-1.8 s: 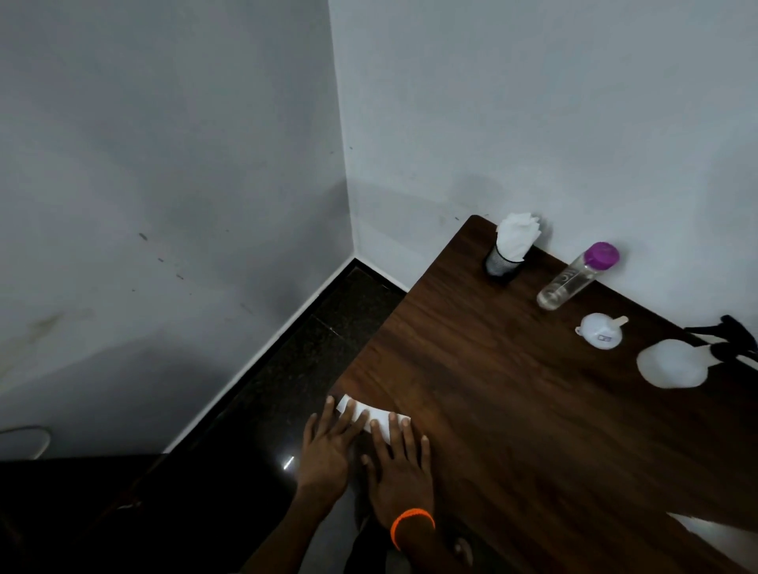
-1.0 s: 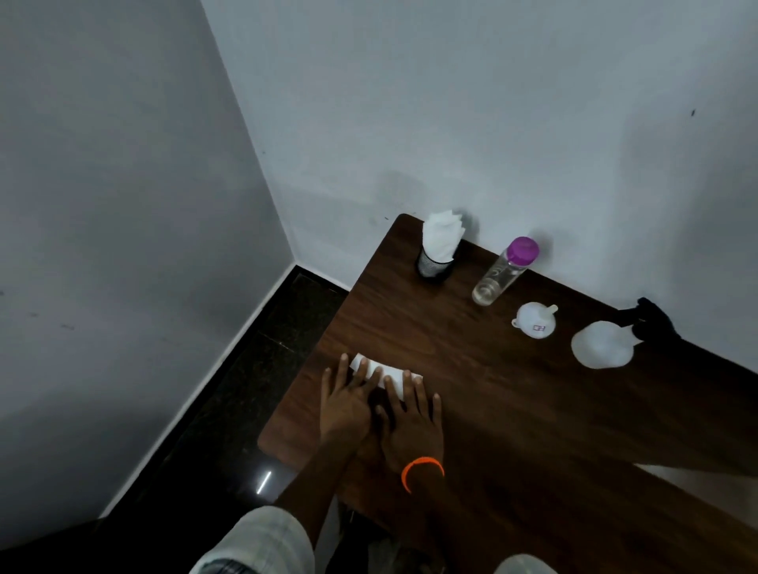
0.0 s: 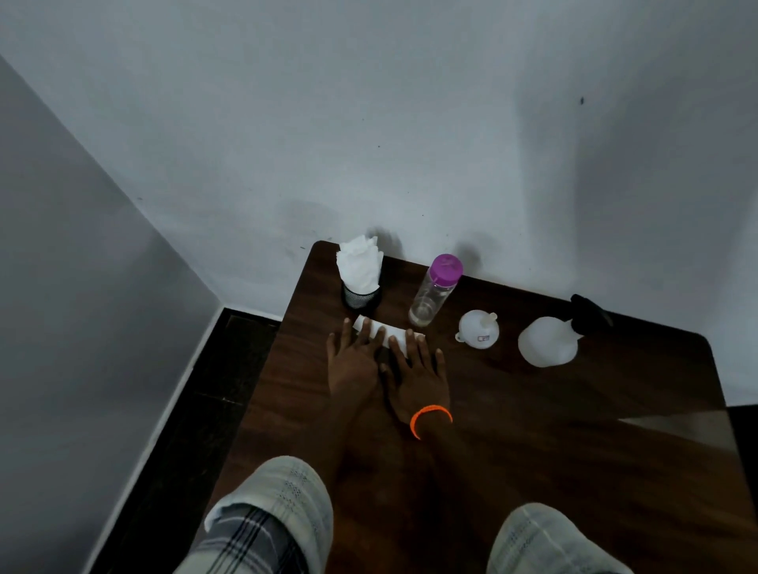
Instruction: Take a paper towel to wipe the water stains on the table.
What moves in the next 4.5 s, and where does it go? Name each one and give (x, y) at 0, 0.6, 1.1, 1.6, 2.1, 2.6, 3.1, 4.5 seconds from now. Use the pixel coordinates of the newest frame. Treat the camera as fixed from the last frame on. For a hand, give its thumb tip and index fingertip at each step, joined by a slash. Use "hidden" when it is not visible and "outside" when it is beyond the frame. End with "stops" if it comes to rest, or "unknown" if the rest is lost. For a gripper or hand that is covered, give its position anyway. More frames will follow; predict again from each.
folded white paper towel: (388, 335) (390, 418) (369, 538) outside (453, 444) (474, 367) (524, 402) outside
left hand: (385, 361)/(383, 326) (379, 457)/(381, 410) outside/(353, 543) outside (457, 478)/(445, 431) (476, 390)/(466, 356) (523, 430)/(517, 391) outside
right hand: (387, 366)/(395, 337) (383, 460)/(395, 422) outside/(375, 545) outside (453, 487)/(458, 447) (476, 397)/(482, 366) (525, 437)/(532, 404) outside

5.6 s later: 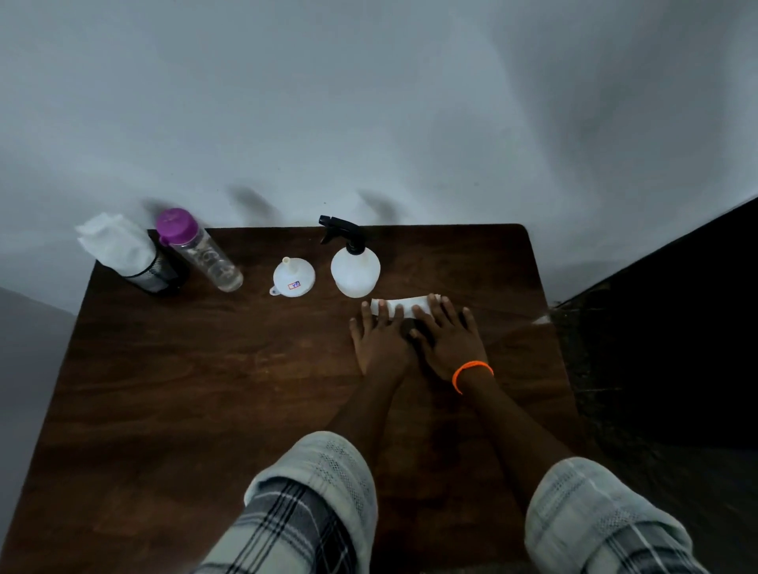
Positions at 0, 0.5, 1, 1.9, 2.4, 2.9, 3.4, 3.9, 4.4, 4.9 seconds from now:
folded white paper towel: (405, 307) (436, 367) (438, 471) (490, 427) (465, 314) (486, 291) (524, 353) (545, 468) (475, 525) (318, 570)
left hand: (410, 334)/(400, 301) (433, 398)/(428, 361) (431, 544)/(421, 489) (501, 472)/(480, 420) (468, 343)/(457, 307) (486, 317)/(481, 285) (526, 387)/(521, 348) (543, 533)/(532, 479) outside/(459, 547) outside
right hand: (417, 332)/(418, 305) (439, 401)/(449, 368) (445, 524)/(450, 478) (502, 461)/(500, 426) (474, 336)/(476, 313) (496, 312)/(499, 293) (532, 380)/(540, 355) (552, 507)/(554, 479) outside/(492, 537) outside/(341, 571)

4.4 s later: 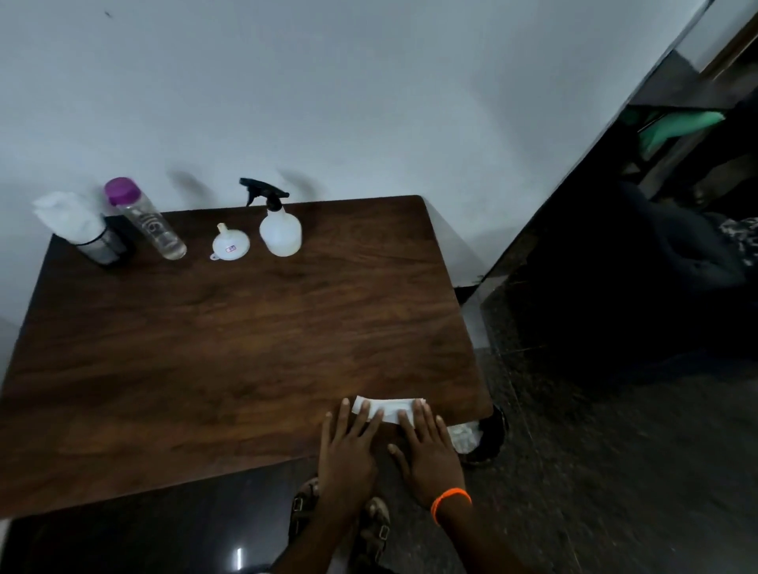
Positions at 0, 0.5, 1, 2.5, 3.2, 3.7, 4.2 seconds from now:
folded white paper towel: (388, 409) (261, 455) (131, 472) (116, 438) (304, 358) (477, 395) (550, 404)
left hand: (371, 469)/(377, 428) (248, 519)/(252, 479) (114, 539)/(124, 488) (105, 456)/(105, 438) (303, 372)/(298, 360) (471, 413)/(476, 405) (542, 415)/(549, 412)
right hand: (394, 451)/(404, 420) (275, 507)/(281, 458) (150, 515)/(158, 470) (122, 459)/(116, 447) (292, 371)/(297, 363) (468, 413)/(472, 400) (540, 419)/(545, 410)

